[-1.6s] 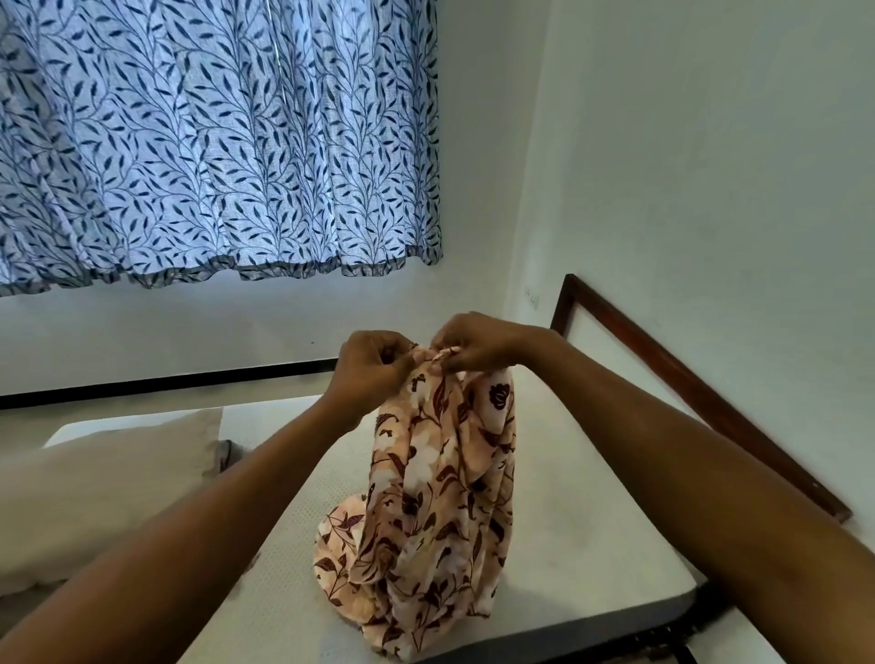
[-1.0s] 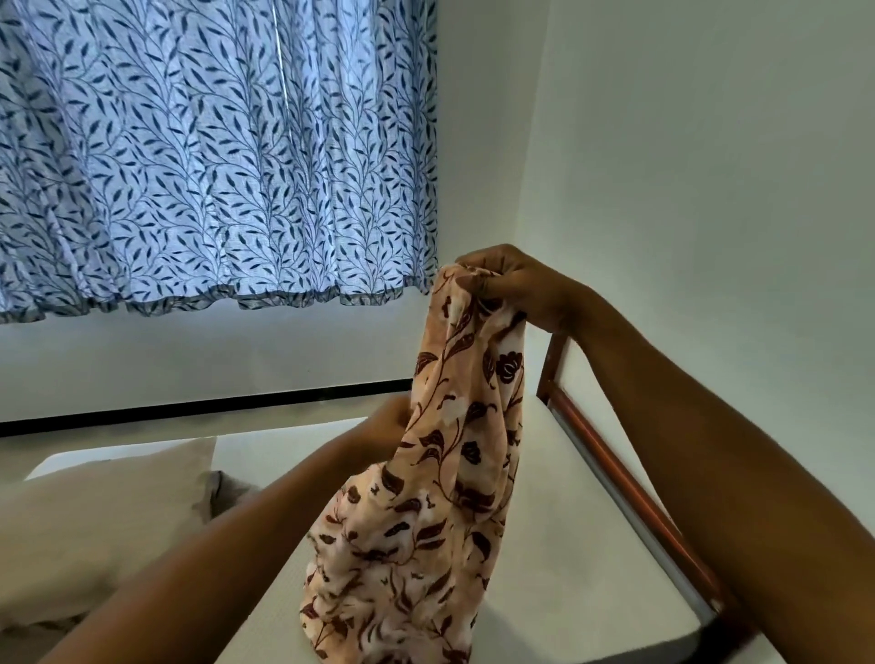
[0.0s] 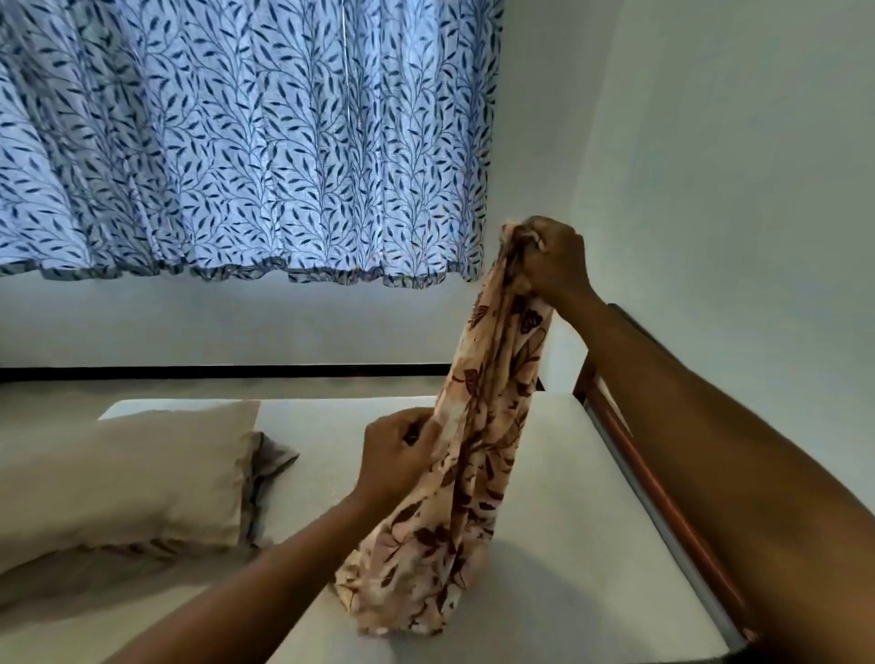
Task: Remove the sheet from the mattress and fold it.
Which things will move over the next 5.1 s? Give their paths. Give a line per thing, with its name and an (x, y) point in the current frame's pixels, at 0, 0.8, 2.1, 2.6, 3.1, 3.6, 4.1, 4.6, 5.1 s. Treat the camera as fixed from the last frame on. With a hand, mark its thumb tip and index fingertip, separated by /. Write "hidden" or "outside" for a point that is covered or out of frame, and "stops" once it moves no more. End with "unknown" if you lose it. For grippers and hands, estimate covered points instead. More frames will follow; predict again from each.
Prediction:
peach floral bed sheet: (458, 452) (454, 443) (455, 470) (449, 453) (434, 457) (421, 527) (430, 494) (451, 463) (458, 455)
left hand: (442, 416)/(450, 419) (392, 352)/(377, 343) (472, 401)/(453, 409) (396, 426)/(392, 415) (358, 399)/(358, 404) (414, 370)/(411, 369) (411, 430)/(395, 405) (467, 480)/(476, 462) (458, 430)/(444, 426)
right hand: (526, 240)/(513, 241) (528, 219)/(529, 245) (453, 254)/(461, 274) (490, 248)/(494, 268) (488, 261)/(495, 277) (413, 392)/(410, 391) (424, 315)/(431, 327) (476, 289)/(461, 294) (483, 270)/(480, 286)

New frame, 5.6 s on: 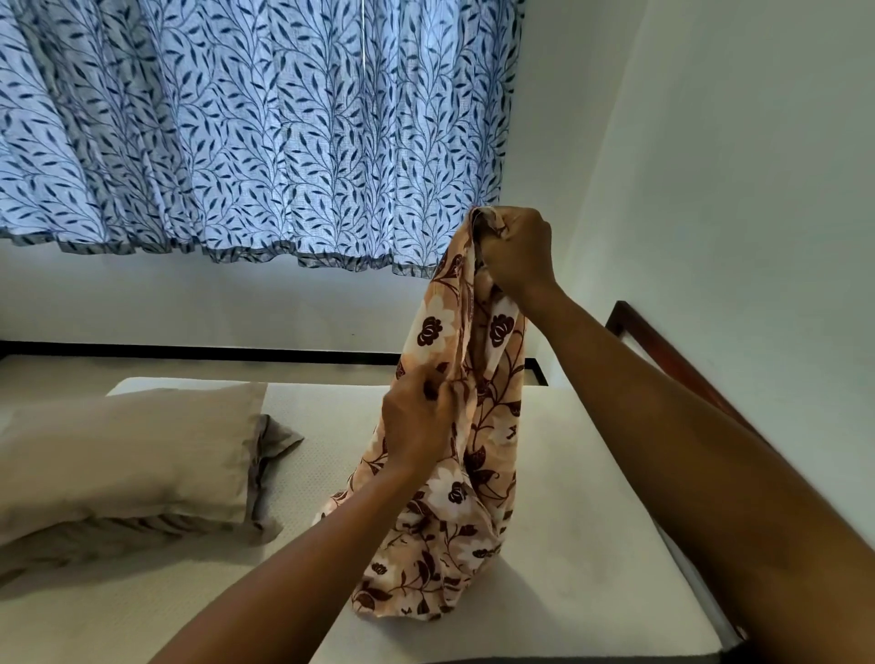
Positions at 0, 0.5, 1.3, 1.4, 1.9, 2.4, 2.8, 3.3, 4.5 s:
peach floral bed sheet: (458, 431) (448, 436) (453, 446) (448, 452) (416, 472) (418, 503) (421, 472) (425, 456) (414, 479)
left hand: (452, 381)/(448, 379) (454, 415)/(448, 405) (403, 427)/(397, 419) (391, 422)/(380, 401) (375, 369)/(379, 373) (414, 424)/(403, 394) (381, 441)/(367, 412) (306, 382)/(311, 379) (437, 355)/(442, 368)
right hand: (477, 215)/(490, 248) (455, 227)/(471, 254) (476, 253)/(487, 275) (471, 253)/(485, 275) (419, 326)/(398, 272) (404, 376)/(425, 382) (427, 315)/(450, 327) (468, 307)/(481, 318) (432, 278)/(422, 284)

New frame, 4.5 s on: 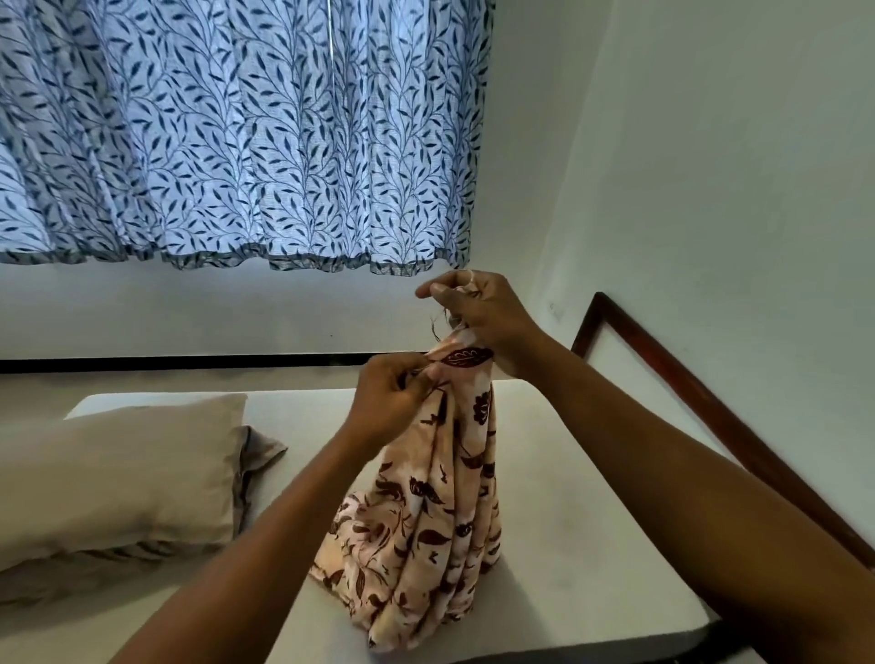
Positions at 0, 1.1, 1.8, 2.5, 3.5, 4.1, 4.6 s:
peach floral bed sheet: (427, 500) (437, 484) (420, 544) (413, 588) (449, 539) (489, 533) (484, 529)
left hand: (442, 366)/(449, 381) (404, 368)/(412, 380) (350, 433)/(352, 442) (388, 491)/(384, 479) (466, 408)/(471, 411) (523, 405)/(519, 415) (510, 391)/(505, 395)
right hand: (435, 287)/(423, 293) (491, 317)/(476, 328) (453, 384)/(456, 395) (405, 475)/(399, 475) (481, 372)/(479, 351) (549, 369)/(543, 352) (510, 393)/(511, 399)

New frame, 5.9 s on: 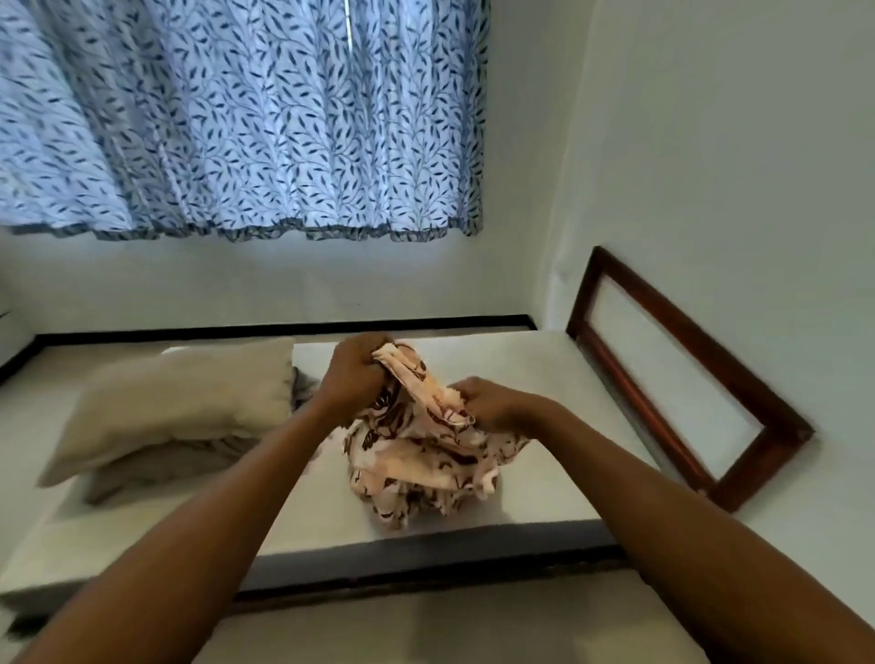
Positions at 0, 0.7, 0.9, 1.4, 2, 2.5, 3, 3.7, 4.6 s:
peach floral bed sheet: (424, 438) outside outside outside outside outside outside outside outside
left hand: (385, 370)/(403, 368) (389, 552)/(401, 568) (280, 609)/(283, 646) outside outside outside outside outside outside
right hand: (449, 417)/(443, 421) (568, 540)/(537, 553) outside (476, 399)/(481, 418) (540, 372)/(544, 384) (540, 413)/(536, 403) (551, 413)/(531, 392) (542, 478)/(558, 467) (591, 450)/(565, 494)

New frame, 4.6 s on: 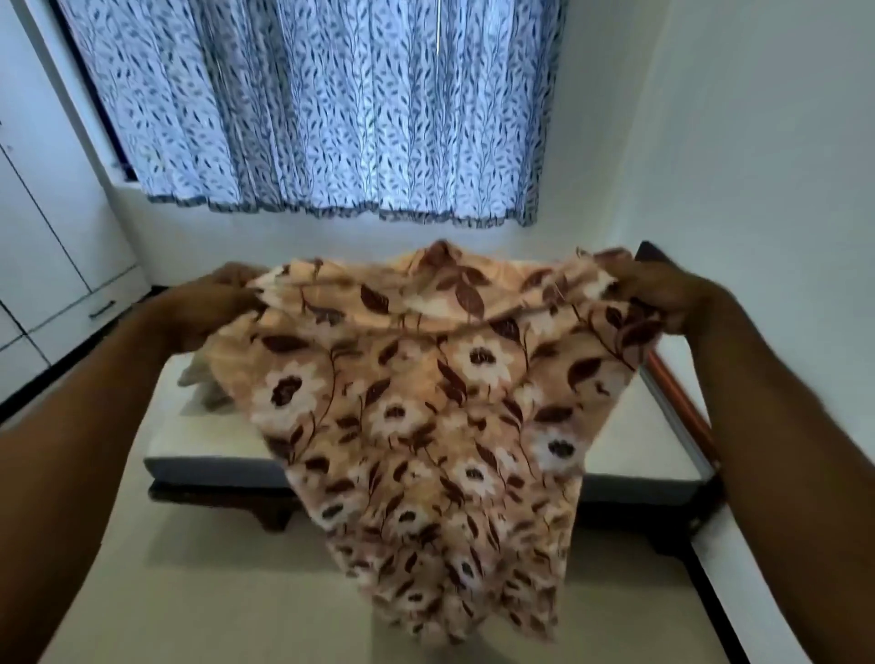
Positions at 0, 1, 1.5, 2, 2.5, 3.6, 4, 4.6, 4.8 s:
peach floral bed sheet: (440, 418) (404, 403) (454, 343) (476, 284) (455, 317) (381, 332) (398, 299) (431, 364) (454, 373)
left hand: (299, 305)/(301, 304) (289, 269)/(285, 280) (439, 236)/(442, 240) (448, 187)/(442, 180) (392, 223)/(387, 209) (322, 210)/(309, 196) (367, 345)/(374, 335) (402, 248)/(414, 263) (410, 292)/(421, 317)
right hand: (586, 287)/(565, 294) (519, 258)/(512, 269) (452, 236)/(473, 248) (482, 217)/(473, 205) (513, 243)/(526, 244) (431, 245)/(423, 249) (428, 170)/(419, 180) (498, 305)/(471, 326) (509, 272)/(478, 292)

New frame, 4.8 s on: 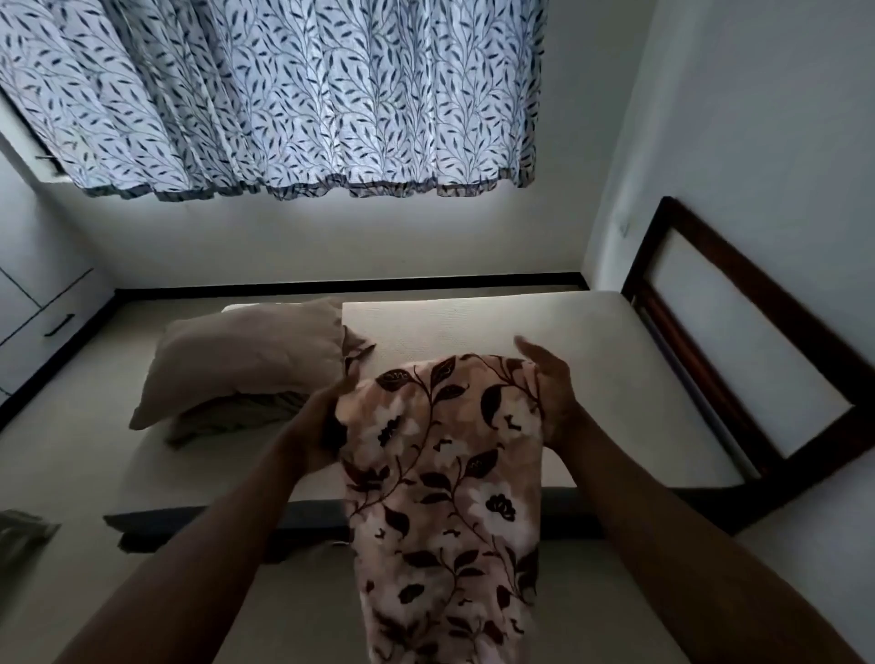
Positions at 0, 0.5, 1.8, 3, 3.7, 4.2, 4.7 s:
peach floral bed sheet: (443, 500) (517, 390) (470, 195) (476, 378) (478, 393) (479, 379) (478, 388)
left hand: (368, 373)/(391, 398) (444, 332)/(442, 331) (429, 147)/(426, 129) (430, 434)/(428, 434) (449, 355)/(437, 354) (447, 334)/(443, 336) (454, 368)/(442, 362)
right hand: (512, 335)/(468, 365) (555, 323)/(530, 317) (520, 142)/(512, 140) (513, 427)/(516, 435) (502, 358)/(510, 359) (503, 352)/(506, 354) (508, 369)/(523, 368)

